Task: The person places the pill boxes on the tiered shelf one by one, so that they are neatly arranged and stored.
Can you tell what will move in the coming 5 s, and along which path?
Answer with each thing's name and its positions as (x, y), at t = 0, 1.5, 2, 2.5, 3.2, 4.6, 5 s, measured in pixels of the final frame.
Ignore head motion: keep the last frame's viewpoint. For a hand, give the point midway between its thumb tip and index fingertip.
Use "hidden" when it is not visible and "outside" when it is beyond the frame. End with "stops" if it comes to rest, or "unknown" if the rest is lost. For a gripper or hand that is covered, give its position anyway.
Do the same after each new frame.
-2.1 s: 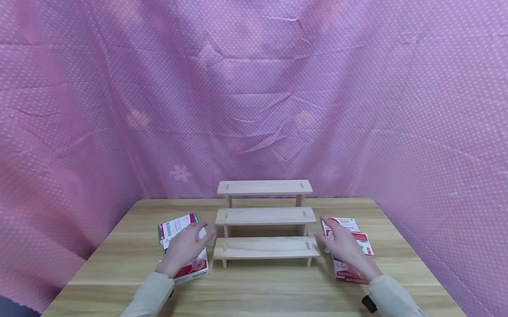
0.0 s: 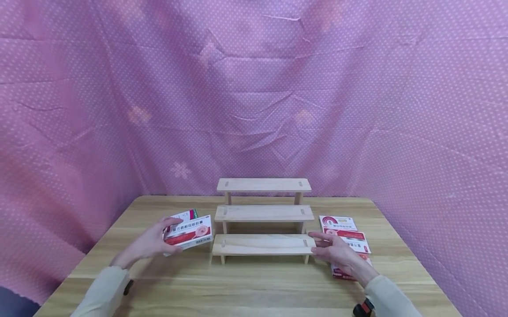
white and red pill box: (188, 233) (219, 193) (245, 188) (260, 186) (278, 180) (285, 181) (284, 181)
left hand: (179, 235) (208, 197) (233, 193) (249, 189) (268, 183) (273, 181) (272, 181)

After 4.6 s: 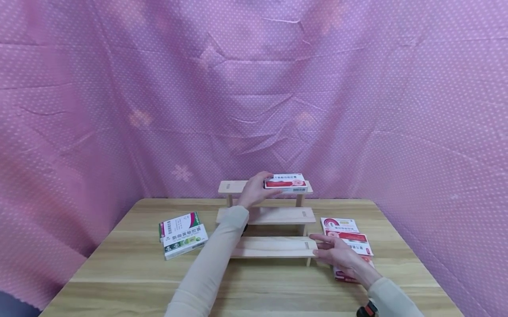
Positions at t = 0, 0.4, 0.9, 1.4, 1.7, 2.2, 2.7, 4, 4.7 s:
white pill box with green leaf picture: (185, 241) (185, 241) (185, 241) (185, 241) (185, 241) (185, 241) (185, 241) (190, 242) (190, 229)
left hand: (274, 183) (273, 183) (271, 184) (255, 187) (245, 190) (225, 201) (206, 218) (178, 249) (176, 233)

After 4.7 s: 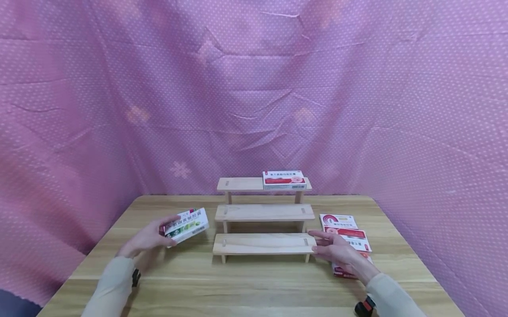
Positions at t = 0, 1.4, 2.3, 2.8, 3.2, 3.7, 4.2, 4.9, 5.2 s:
white pill box with green leaf picture: (186, 226) (212, 185) (230, 175) (238, 174) (241, 180) stops
left hand: (175, 230) (200, 194) (216, 184) (222, 178) (225, 179) (225, 177) (226, 179) (222, 181) (217, 184)

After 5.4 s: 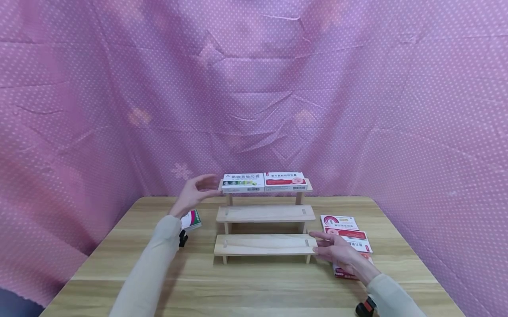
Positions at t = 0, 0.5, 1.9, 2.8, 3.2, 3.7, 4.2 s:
white pill box with magenta and green ends: (188, 221) (188, 221) (183, 223) (185, 222) (189, 213) (199, 213) (218, 216)
left hand: (215, 185) (204, 200) (175, 226) (174, 226) (175, 219) (184, 217) (203, 219)

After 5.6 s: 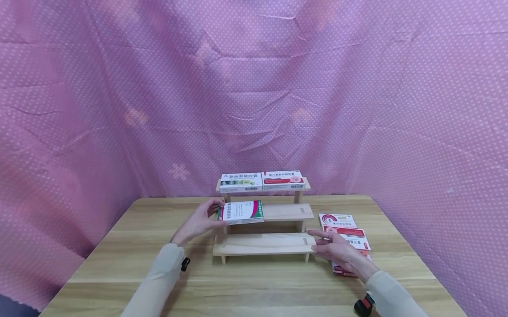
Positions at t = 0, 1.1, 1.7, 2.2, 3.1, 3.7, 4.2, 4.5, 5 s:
left hand: (223, 213) (224, 212) (224, 212) (225, 211) (212, 215) (211, 235) (213, 240) stops
right hand: (307, 239) (306, 239) (306, 239) (307, 239) (333, 244) (359, 253) (360, 258) (358, 261) (353, 268)

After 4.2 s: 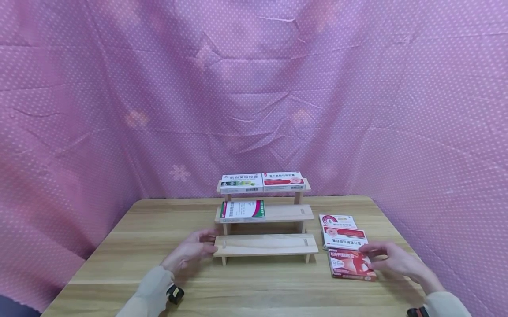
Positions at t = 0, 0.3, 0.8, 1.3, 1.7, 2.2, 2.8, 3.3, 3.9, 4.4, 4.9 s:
red pill box: (352, 264) (351, 265) (345, 268) (345, 259) (343, 240) (326, 225) (309, 217) (299, 210) (286, 206) (282, 207) (280, 206)
right hand: (360, 258) (358, 261) (353, 269) (352, 259) (352, 243) (335, 228) (317, 221) (306, 214) (296, 210) (292, 209) (289, 208)

